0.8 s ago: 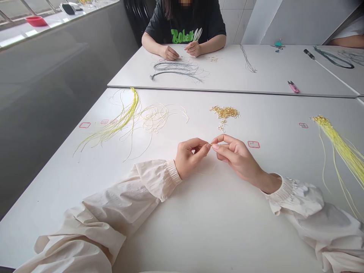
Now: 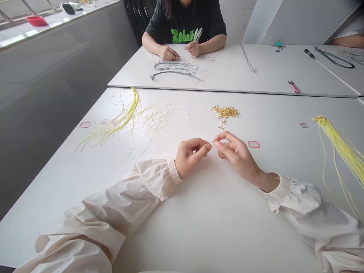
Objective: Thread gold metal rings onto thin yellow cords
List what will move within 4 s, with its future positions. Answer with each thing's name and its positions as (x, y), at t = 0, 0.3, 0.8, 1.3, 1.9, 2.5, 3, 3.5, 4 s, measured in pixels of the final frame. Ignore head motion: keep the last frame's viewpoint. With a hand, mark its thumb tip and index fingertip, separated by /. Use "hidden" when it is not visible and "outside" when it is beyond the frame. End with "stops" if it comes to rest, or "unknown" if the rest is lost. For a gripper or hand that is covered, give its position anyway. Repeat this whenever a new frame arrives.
thin yellow cord: (212, 144) (212, 146) (214, 146) (214, 148) (214, 143) (213, 148) (215, 153) (212, 145) (214, 149)
left hand: (212, 146)/(209, 155) (213, 147)/(211, 154) (211, 145)/(213, 154) (216, 149)/(213, 155) (213, 144)/(211, 150) (214, 150)/(211, 156) (215, 157)/(214, 163) (211, 146)/(209, 152) (214, 153)/(212, 159)
right hand: (215, 144)/(217, 147) (215, 146)/(216, 151) (216, 147)/(217, 151) (217, 147)/(218, 151) (217, 150)/(221, 146) (217, 150)/(217, 154) (215, 152)/(217, 156) (215, 149)/(217, 153) (215, 148)/(215, 153)

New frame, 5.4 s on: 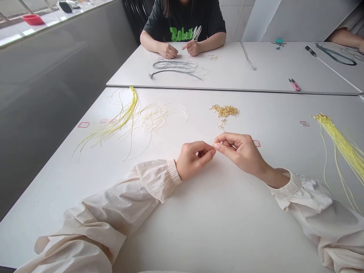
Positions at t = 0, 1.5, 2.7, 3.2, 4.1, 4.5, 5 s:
thin yellow cord: (214, 148) (215, 150) (173, 109) (176, 122) (198, 181) (204, 187) (221, 185)
small gold metal ring: hidden hidden hidden (149, 77) (221, 145) (218, 151) (218, 150)
left hand: (216, 152)/(213, 158) (217, 155)/(214, 161) (163, 93)/(163, 98) (150, 82)/(150, 85) (213, 148)/(217, 153) (219, 154)/(219, 160) (220, 147)/(219, 159)
right hand: (216, 146)/(217, 151) (216, 147)/(217, 151) (203, 165)/(210, 169) (208, 170)/(202, 170) (230, 142)/(222, 150) (222, 152)/(221, 160) (225, 153)/(223, 160)

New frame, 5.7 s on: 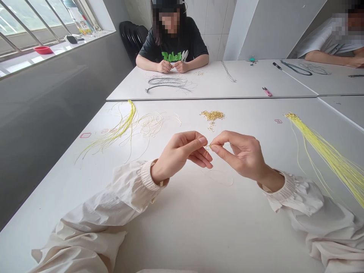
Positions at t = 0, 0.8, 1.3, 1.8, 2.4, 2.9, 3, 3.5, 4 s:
thin yellow cord: (215, 171) (216, 171) (215, 170) (213, 169) (218, 169) (219, 167) (217, 166) (218, 168) (221, 165)
left hand: (211, 139)/(209, 149) (215, 146)/(212, 153) (211, 144)/(209, 153) (203, 136)/(202, 146) (208, 138)/(207, 147) (208, 140)/(207, 150) (204, 138)/(203, 149) (210, 142)/(209, 152) (207, 141)/(206, 152)
right hand: (216, 148)/(216, 154) (217, 149)/(217, 156) (214, 148)/(213, 149) (221, 137)/(221, 142) (213, 142)/(215, 147) (224, 141)/(231, 156) (229, 137)/(234, 152) (215, 145)/(220, 157) (216, 142)/(215, 142)

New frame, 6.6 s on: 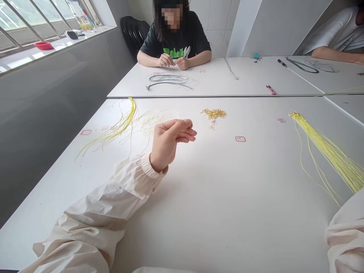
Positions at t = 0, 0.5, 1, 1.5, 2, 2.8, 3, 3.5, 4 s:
thin yellow cord: hidden hidden (226, 158) (219, 156) (219, 159) (220, 158) stops
small gold metal ring: hidden hidden (206, 138) (208, 141) (210, 146) (211, 144) stops
left hand: (191, 121)/(192, 129) (194, 124)/(196, 131) (208, 140)/(211, 139) (207, 138)/(211, 141) (210, 143)/(205, 154) (211, 145)/(211, 154) (210, 142)/(208, 155) (215, 150)/(215, 147) (209, 141)/(210, 151)

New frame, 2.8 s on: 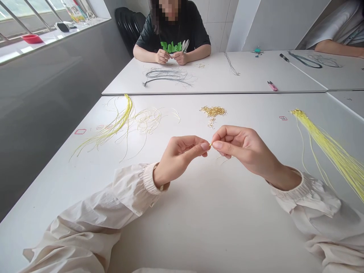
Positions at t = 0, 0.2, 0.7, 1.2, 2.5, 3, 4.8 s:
left hand: (211, 146)/(211, 156) (210, 143)/(208, 157) (215, 152)/(215, 148) (208, 142)/(210, 153) (215, 149)/(211, 151) (213, 151)/(210, 153) (223, 212)/(224, 218)

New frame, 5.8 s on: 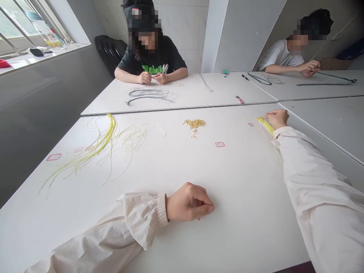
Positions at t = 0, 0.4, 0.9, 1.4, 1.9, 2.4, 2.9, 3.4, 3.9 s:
thin yellow cord: hidden hidden hidden hidden hidden (153, 144) (153, 145) (153, 151) (162, 148)
left hand: (213, 211)/(213, 217) (206, 188)/(211, 187) (146, 155)/(142, 145) (154, 159)/(151, 148) (147, 153)/(149, 150) (155, 135)/(156, 130) (163, 129)/(165, 126) (190, 155)/(187, 155) (181, 158)/(181, 157)
right hand: (269, 106)/(268, 110) (194, 138)/(191, 139) (188, 157)/(186, 159) (188, 160)/(187, 162) (190, 163)/(188, 165) (190, 162)/(187, 164) (190, 154)/(186, 152) (193, 150)/(190, 153) (193, 161)/(186, 159)

